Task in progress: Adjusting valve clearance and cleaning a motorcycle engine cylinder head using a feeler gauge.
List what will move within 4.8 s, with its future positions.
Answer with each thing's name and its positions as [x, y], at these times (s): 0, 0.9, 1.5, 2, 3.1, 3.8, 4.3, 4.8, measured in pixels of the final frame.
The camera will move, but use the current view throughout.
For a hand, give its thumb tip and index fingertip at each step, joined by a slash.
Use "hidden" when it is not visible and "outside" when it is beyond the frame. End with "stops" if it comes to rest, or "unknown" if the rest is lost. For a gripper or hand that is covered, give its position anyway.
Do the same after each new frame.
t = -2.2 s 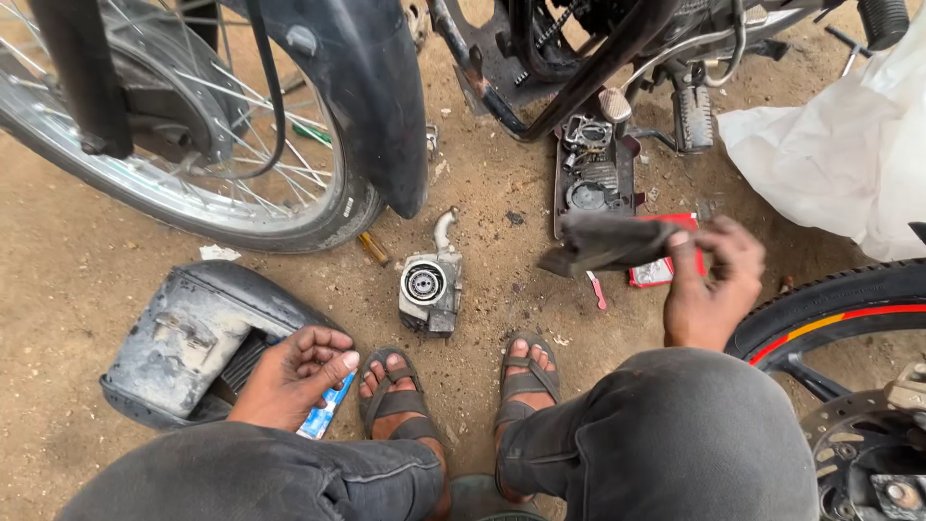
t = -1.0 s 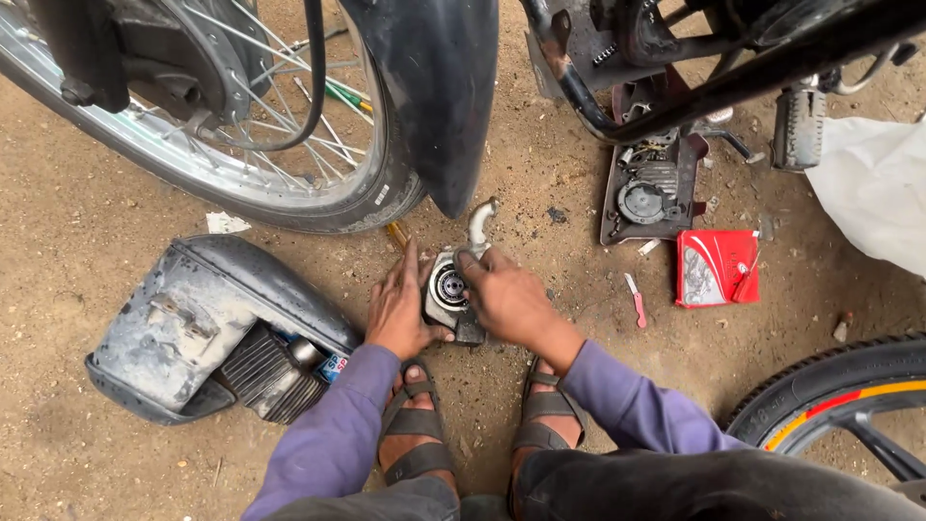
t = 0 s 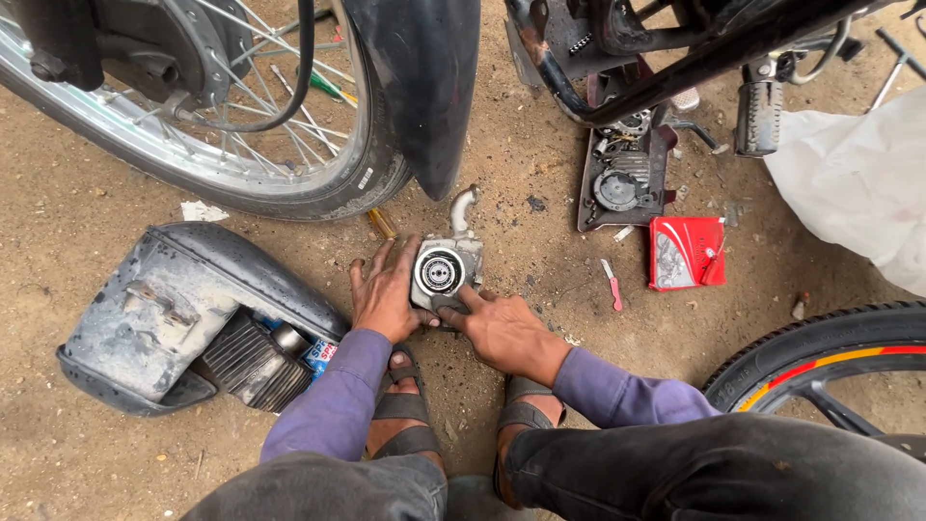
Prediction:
dark grey rag: [450, 305] [452, 305] [456, 282] [465, 277] [542, 274] [440, 311] [471, 295] [461, 262]
left hand: [434, 326]/[409, 232] [436, 325]/[423, 237] stops
right hand: [472, 329]/[439, 305] [478, 329]/[454, 305] [475, 305]/[456, 284] [475, 291]/[467, 261] [558, 296]/[527, 226] [458, 325]/[437, 305] [483, 314]/[472, 290] [470, 278]/[457, 254]

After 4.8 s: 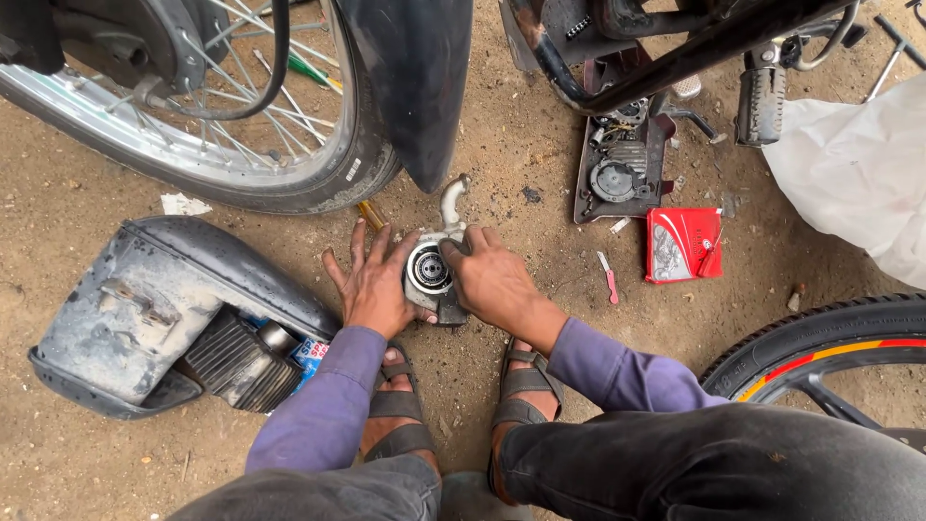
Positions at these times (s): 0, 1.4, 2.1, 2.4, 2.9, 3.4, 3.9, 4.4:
metal engine cylinder head: [434, 275] [427, 278] [434, 272] [456, 267] [471, 270] [476, 272] [477, 275] [450, 298]
dark grey rag: [453, 253] [431, 251] [472, 252] [473, 256] [508, 263] [507, 263] [503, 265] [482, 289]
left hand: [432, 327]/[415, 232] [429, 324]/[414, 235] [432, 325]/[411, 231] [466, 315]/[441, 228] [462, 293]/[440, 241] [467, 268]/[458, 268] [463, 265]/[451, 264] [447, 221]/[437, 218]
right hand: [463, 270]/[449, 244] [442, 274]/[425, 251] [470, 268]/[474, 239] [455, 310]/[473, 221] [489, 319]/[498, 232] [489, 318]/[498, 231] [490, 323]/[493, 232] [502, 328]/[466, 272]

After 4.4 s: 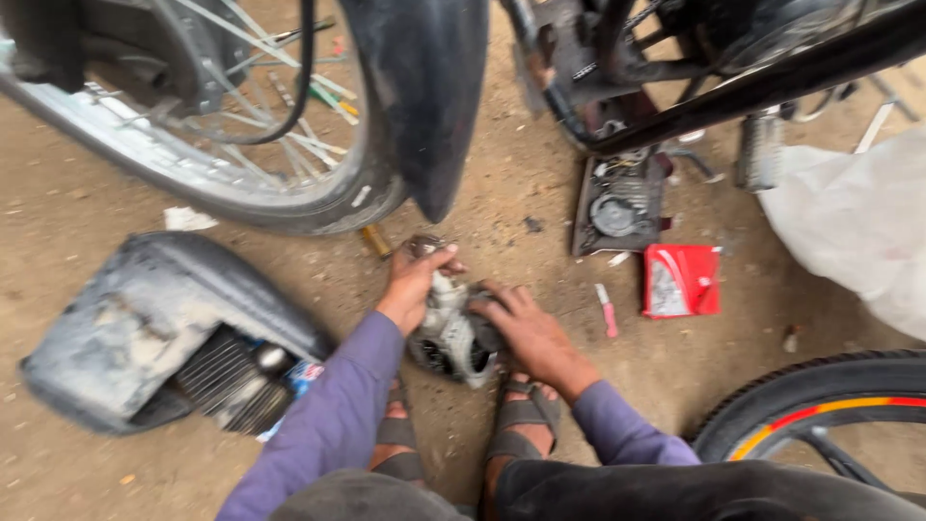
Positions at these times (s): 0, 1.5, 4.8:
metal engine cylinder head: [453, 330] [246, 386] hidden
dark grey rag: [485, 321] [478, 395] [478, 395]
left hand: [452, 252]/[443, 248] [104, 356]/[116, 388] unknown
right hand: [505, 362]/[470, 305] [542, 335]/[545, 324] [508, 391]/[495, 379]

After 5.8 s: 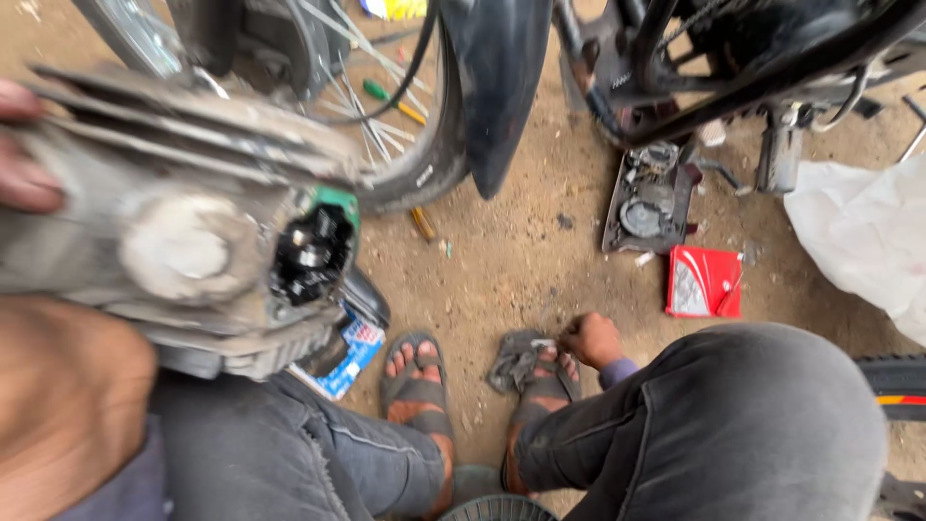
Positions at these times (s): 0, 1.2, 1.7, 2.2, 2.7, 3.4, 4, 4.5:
metal engine cylinder head: [195, 239] [575, 201] [562, 208] [569, 213] [574, 220] [571, 218] [571, 235] [568, 241]
small pink-handled knife: [553, 344] [792, 233] [701, 256] [650, 266] [648, 275] [650, 274] [626, 299] [640, 301]
left hand: outside/[23, 200] [445, 72]/[467, 129] [419, 95]/[450, 141] [430, 91]/[461, 131] [433, 89]/[465, 132] [434, 91]/[462, 143] [450, 89]/[470, 145] [468, 86]/[485, 149]
right hand: [559, 336]/[570, 335] [800, 237]/[778, 248] [709, 276]/[705, 241] [648, 291]/[652, 256] [654, 296]/[655, 262] [653, 298]/[652, 265] [637, 310]/[630, 284] [653, 311]/[655, 290]

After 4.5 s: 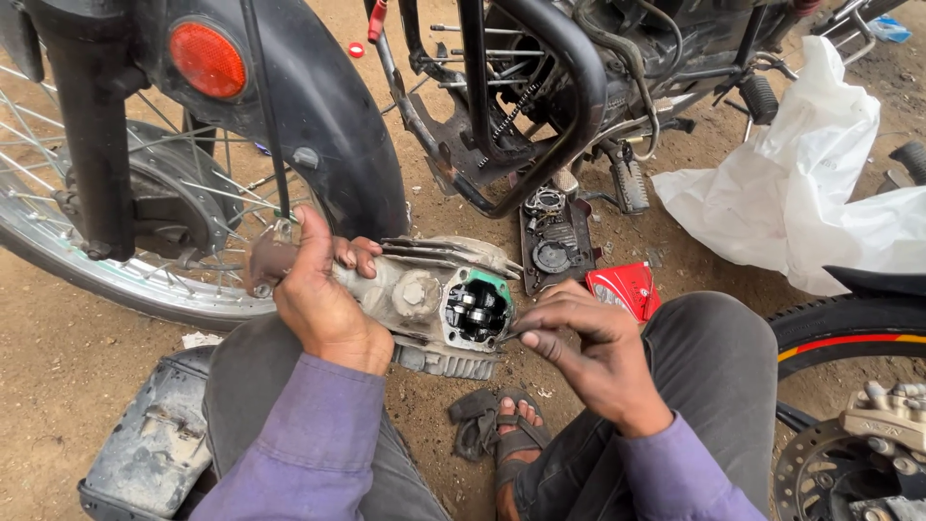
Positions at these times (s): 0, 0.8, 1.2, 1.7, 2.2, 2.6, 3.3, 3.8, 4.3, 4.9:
metal engine cylinder head: [431, 304] [430, 298] [429, 299] [426, 295] [426, 297] [423, 296] [420, 307] [406, 300] [394, 306] [372, 292]
small pink-handled knife: [509, 334] [466, 290] [461, 289] [468, 276] [455, 290] [458, 277] [503, 304] [502, 272] [530, 268] [408, 282]
left hand: [296, 206]/[330, 251] [288, 211]/[326, 253] [280, 213]/[317, 255] [273, 218]/[311, 254] [272, 220]/[311, 257] [269, 223]/[307, 249] [282, 221]/[319, 259] [302, 225]/[321, 240] [288, 224]/[310, 250] [203, 224]/[249, 254]
right hand: [523, 339]/[518, 321] [469, 297]/[471, 268] [467, 295]/[469, 271] [468, 296]/[469, 273] [463, 302]/[454, 274] [455, 301]/[454, 272] [509, 313]/[511, 302] [513, 273]/[518, 278] [520, 276]/[523, 276] [408, 301]/[413, 272]

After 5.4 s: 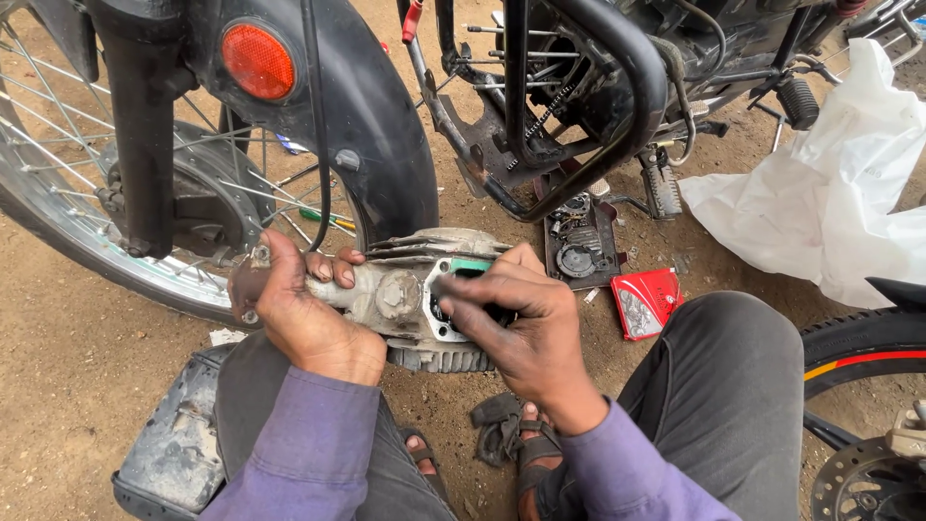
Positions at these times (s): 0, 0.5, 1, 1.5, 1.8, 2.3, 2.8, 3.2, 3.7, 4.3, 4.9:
metal engine cylinder head: [412, 298] [412, 300] [415, 303] [447, 317] [439, 318] [436, 320] [429, 323] stops
small pink-handled knife: [441, 289] [441, 293] [446, 296] [580, 297] [479, 310] [503, 353] [461, 341] [456, 346] [463, 357] [462, 356] [462, 366]
left hand: [260, 235]/[298, 254] [259, 233]/[295, 251] [262, 233]/[299, 259] [248, 251]/[303, 292] [260, 249]/[310, 287] [272, 241]/[320, 285] [278, 240]/[323, 282] [274, 239]/[323, 284] [275, 239]/[319, 281] [277, 231]/[321, 274] [282, 238]/[324, 280]
right hand: [451, 304]/[451, 274] [450, 308]/[447, 288] [463, 305]/[460, 286] [588, 298]/[584, 273] [490, 323]/[486, 287] [510, 345]/[505, 333] [472, 346]/[466, 328] [474, 351]/[462, 342] [484, 347]/[469, 346] [486, 346]/[464, 351] [475, 345]/[461, 364]

